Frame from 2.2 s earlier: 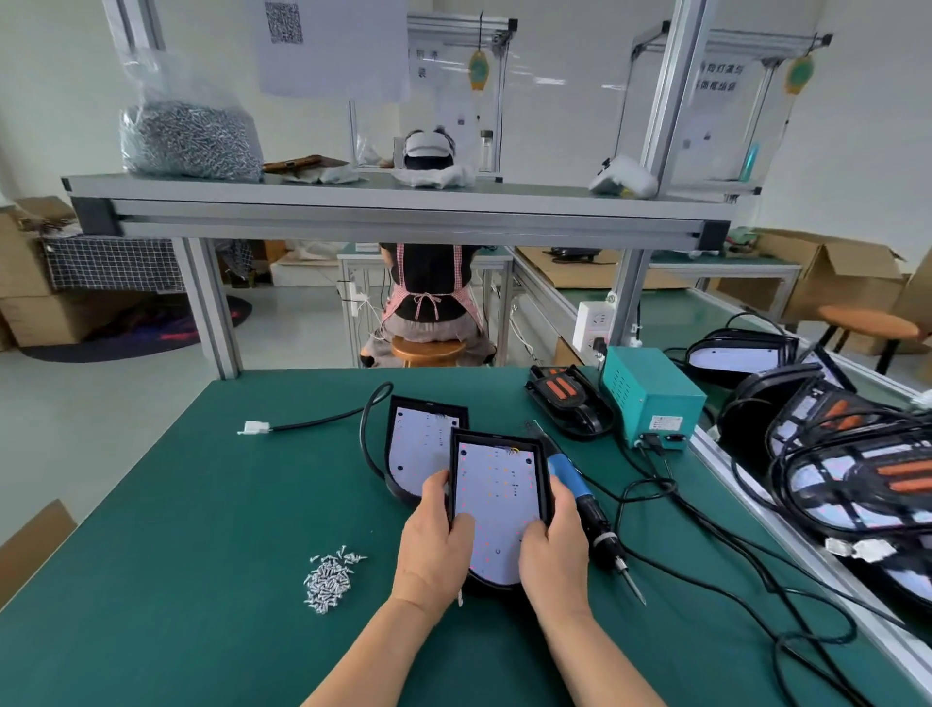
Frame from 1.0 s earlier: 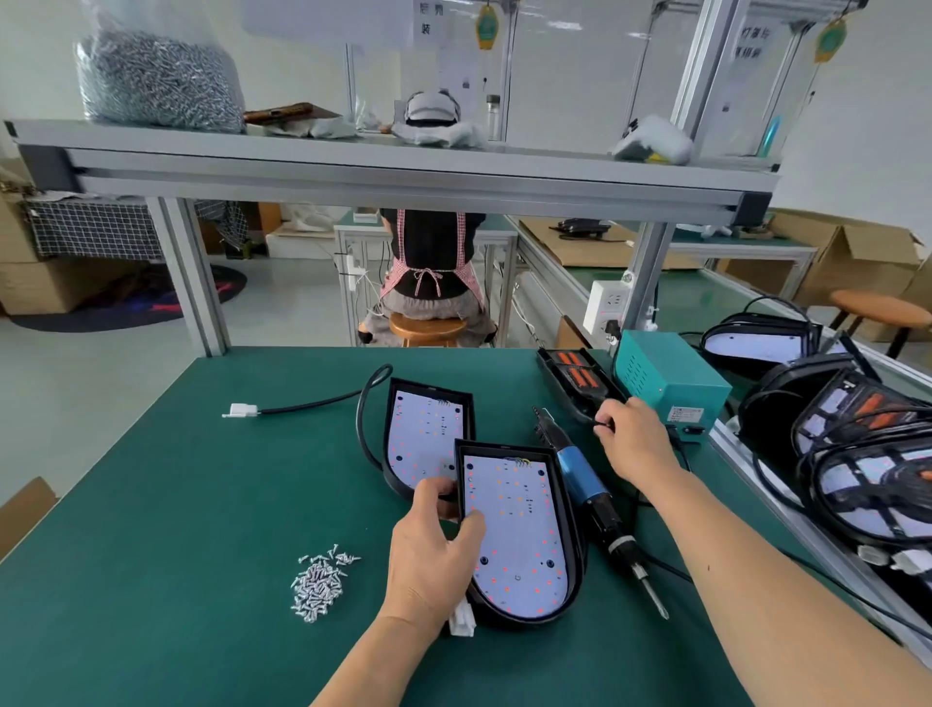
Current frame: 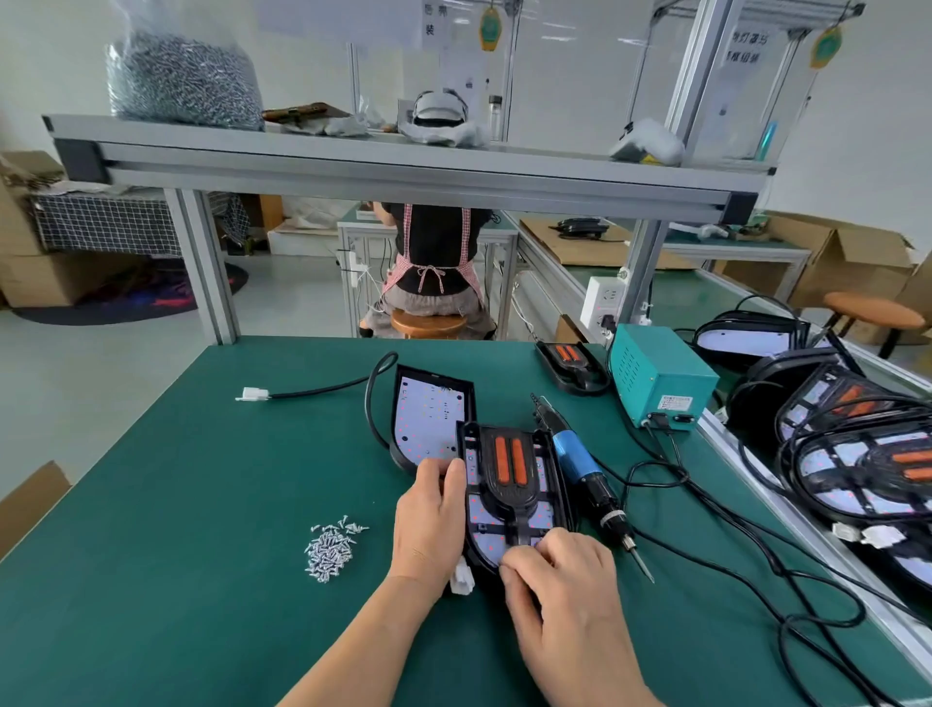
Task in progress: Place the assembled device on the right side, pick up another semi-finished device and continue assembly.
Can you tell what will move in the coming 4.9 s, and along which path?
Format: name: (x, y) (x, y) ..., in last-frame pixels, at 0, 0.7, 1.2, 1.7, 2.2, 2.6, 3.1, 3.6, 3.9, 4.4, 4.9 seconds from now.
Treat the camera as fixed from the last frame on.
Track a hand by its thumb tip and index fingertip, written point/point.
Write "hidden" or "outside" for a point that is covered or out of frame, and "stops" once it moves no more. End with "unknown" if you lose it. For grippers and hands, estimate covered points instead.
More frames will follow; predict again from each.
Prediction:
blue and black electric screwdriver: (584, 474) (584, 474) (584, 474) (584, 474) (584, 474) (584, 474) (584, 474) (585, 456) (651, 477) (670, 460) (674, 444)
small silver screw: hidden hidden hidden hidden hidden hidden hidden hidden hidden (467, 497) (500, 500)
left hand: (454, 460)/(462, 481) (452, 460)/(459, 468) (420, 497)/(425, 498) (361, 510)/(324, 505) (354, 524)/(348, 510) (352, 517)/(354, 520) (358, 502)/(366, 507) (359, 503)/(366, 500) (360, 494)/(374, 488) (452, 492)/(462, 490) (491, 503)/(499, 503)
right hand: (512, 570)/(510, 570) (510, 490)/(518, 448) (515, 489)/(524, 447) (516, 489)/(523, 452) (517, 489)/(523, 455) (517, 488)/(522, 456) (546, 470)/(551, 440) (563, 457)/(589, 451) (614, 439)/(620, 446) (643, 400)/(640, 418) (662, 392)/(659, 399)

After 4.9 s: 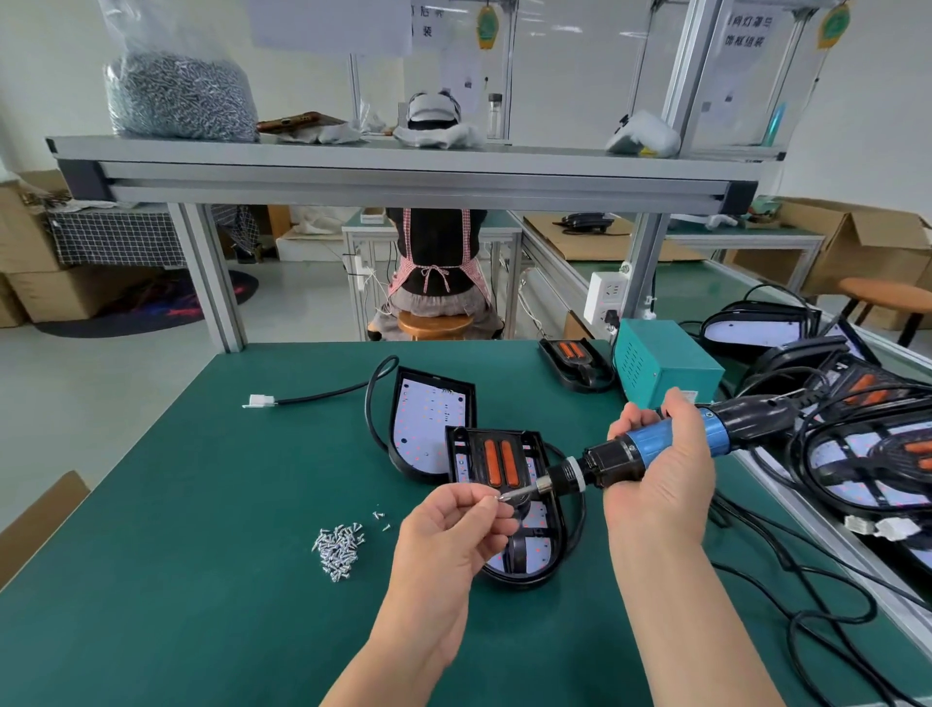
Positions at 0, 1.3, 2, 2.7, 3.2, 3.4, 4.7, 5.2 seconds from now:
blue and black electric screwdriver: (658, 442) (652, 451) (637, 331) (609, 333) (596, 341) (590, 340) (672, 488) (660, 494)
small silver screw: (499, 500) (500, 506) (537, 439) (534, 445) (534, 453) (534, 452) hidden hidden
left hand: (491, 503)/(498, 504) (500, 508)/(487, 466) (511, 468)/(457, 476) (512, 464)/(458, 471) (517, 466)/(461, 471) (517, 466)/(461, 471) (377, 505)/(383, 505) (375, 499)/(377, 507)
right hand: (659, 388)/(658, 395) (647, 406)/(650, 416) (607, 303)/(623, 312) (576, 313)/(590, 321) (561, 330)/(575, 329) (555, 333)/(569, 333) (673, 438)/(678, 453) (659, 439)/(662, 455)

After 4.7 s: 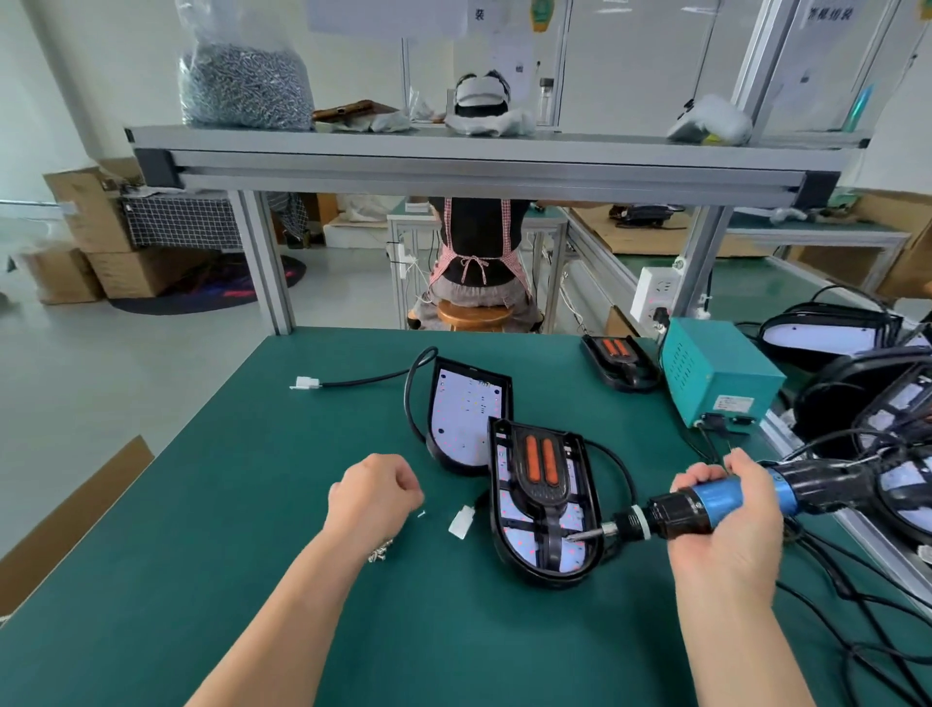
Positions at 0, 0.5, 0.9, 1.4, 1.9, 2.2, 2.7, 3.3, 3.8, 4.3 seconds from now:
blue and black electric screwdriver: (721, 500) (708, 506) (711, 505) (713, 500) (726, 492) (722, 492) (719, 497) (720, 496) (715, 486) (711, 403)
small silver screw: hidden hidden hidden hidden (548, 515) (552, 517) (554, 521) (557, 522) (554, 523) (583, 513)
left hand: (413, 492)/(418, 493) (411, 486)/(413, 494) (396, 481)/(407, 478) (421, 471)/(428, 476) (540, 518)/(544, 509) (550, 526)/(552, 520) (548, 527)/(557, 522) (547, 529)/(559, 526) (546, 531)/(565, 485) (544, 482)/(474, 435)
right hand: (725, 448)/(730, 464) (710, 448)/(712, 464) (712, 447)/(715, 465) (715, 444)/(718, 461) (734, 430)/(736, 448) (728, 432)/(729, 452) (723, 436)/(727, 456) (723, 438)/(726, 458) (716, 431)/(719, 445) (673, 369)/(691, 380)

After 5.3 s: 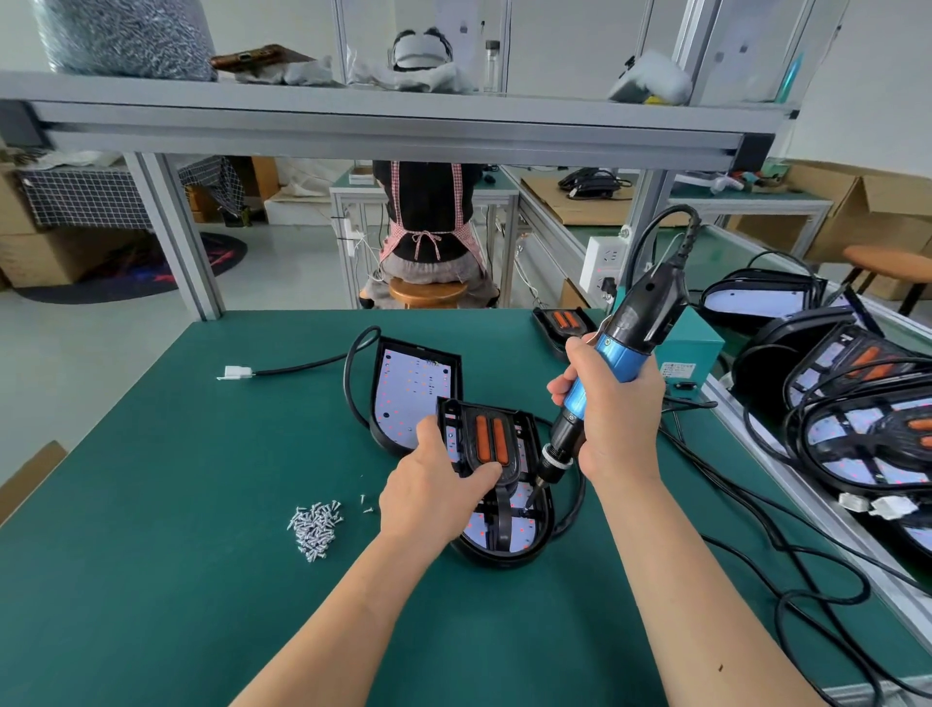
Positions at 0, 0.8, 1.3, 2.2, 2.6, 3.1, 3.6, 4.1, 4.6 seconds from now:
black lamp housing with white LED board: (497, 483) (498, 485) (516, 503) stops
black cover with orange strips: (495, 466) (497, 469) (512, 487) stops
blue and black electric screwdriver: (612, 364) (615, 367) (674, 382) (653, 423) (646, 421) (643, 424) (648, 437) (630, 387) (590, 376)
small silver screw: hidden hidden hidden hidden (481, 492) (482, 495) (484, 497) (502, 520) (493, 531)
left hand: (490, 454)/(432, 418) (492, 458)/(437, 415) (497, 461)/(474, 453) (426, 495)/(425, 493) (479, 501)/(474, 472) (477, 504)/(474, 473) (483, 502)/(487, 473) (498, 461)/(453, 467) (503, 465)/(456, 466)
right hand: (571, 343)/(586, 346) (566, 361)/(582, 358) (640, 337)/(659, 339) (642, 374)/(652, 386) (638, 366)/(646, 381) (635, 369)/(648, 378) (637, 387)/(645, 396) (588, 355)/(605, 360) (540, 357)/(554, 354)

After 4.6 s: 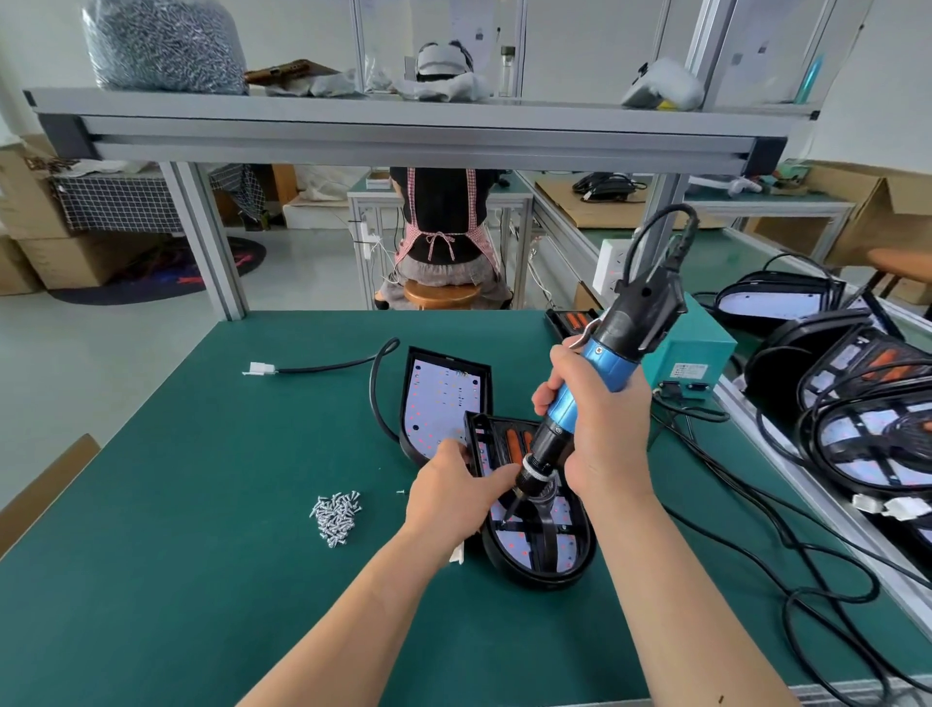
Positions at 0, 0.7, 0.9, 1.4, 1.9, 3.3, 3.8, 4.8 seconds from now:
black lamp housing with white LED board: (530, 500) (537, 506) (536, 501) (570, 525) stops
black cover with orange strips: (529, 481) (541, 502) (539, 490) (566, 506) stops
blue and black electric screwdriver: (600, 373) (567, 371) (583, 369) (672, 410) (668, 434) (671, 406) (667, 397) (611, 317)
small silver screw: hidden hidden hidden (400, 493) (402, 484) (518, 470) (515, 463) (522, 444)
left hand: (516, 460)/(470, 460) (509, 471)/(487, 463) (521, 467)/(487, 457) (548, 476)/(503, 490) (393, 483)/(398, 481) (510, 482)/(510, 458) (507, 470)/(519, 442) (557, 474)/(529, 460)
right hand: (553, 355)/(565, 351) (512, 371)/(527, 365) (526, 362)/(538, 338) (658, 361)/(655, 365) (665, 383)/(665, 389) (665, 354)/(674, 365) (652, 351)/(661, 359) (568, 305)/(580, 304)

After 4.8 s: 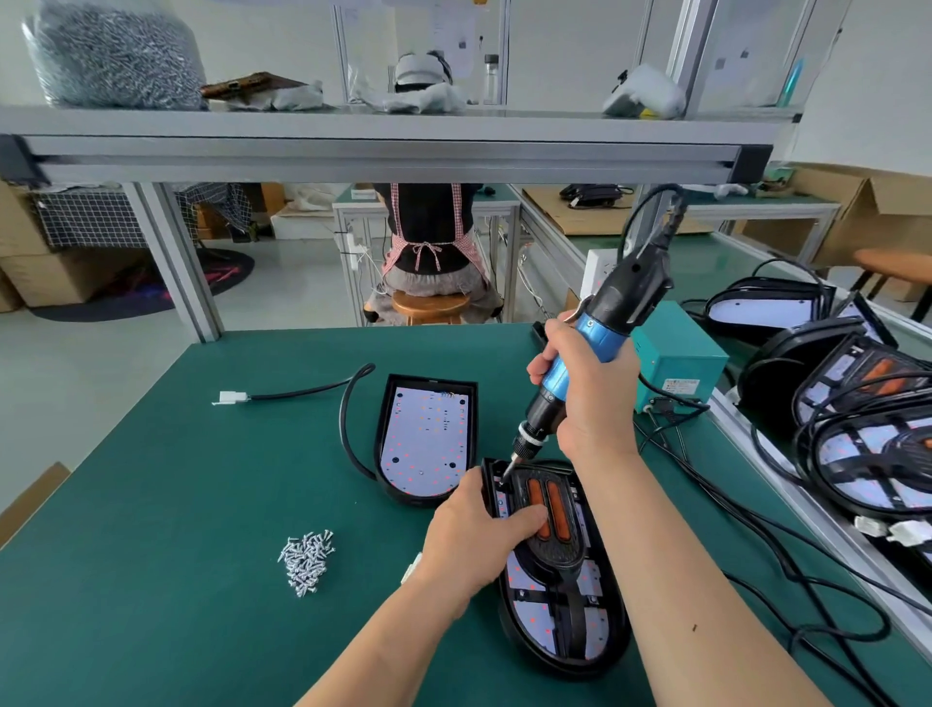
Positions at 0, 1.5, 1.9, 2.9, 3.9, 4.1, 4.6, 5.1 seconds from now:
black lamp housing with white LED board: (555, 564) (556, 562) (555, 562) (552, 559) (528, 508) (536, 513) (550, 521) (558, 498)
black cover with orange strips: (552, 544) (553, 544) (552, 544) (550, 541) (532, 496) (539, 501) (556, 507) (565, 484)
blue and black electric screwdriver: (594, 340) (702, 356) (679, 484) (642, 466) (653, 486) stops
left hand: (543, 506)/(514, 491) (535, 504)/(509, 492) (536, 501)/(488, 502) (516, 569)/(487, 533) (495, 542)/(506, 484) (512, 538)/(515, 484) (515, 544)/(533, 516) (465, 479)/(497, 478)
right hand: (548, 327)/(561, 326) (658, 306)/(667, 322) (636, 428)/(647, 444) (619, 495)/(616, 459) (557, 478)/(586, 467) (550, 481)/(527, 477) (550, 507)/(525, 488) (568, 480)/(561, 452)

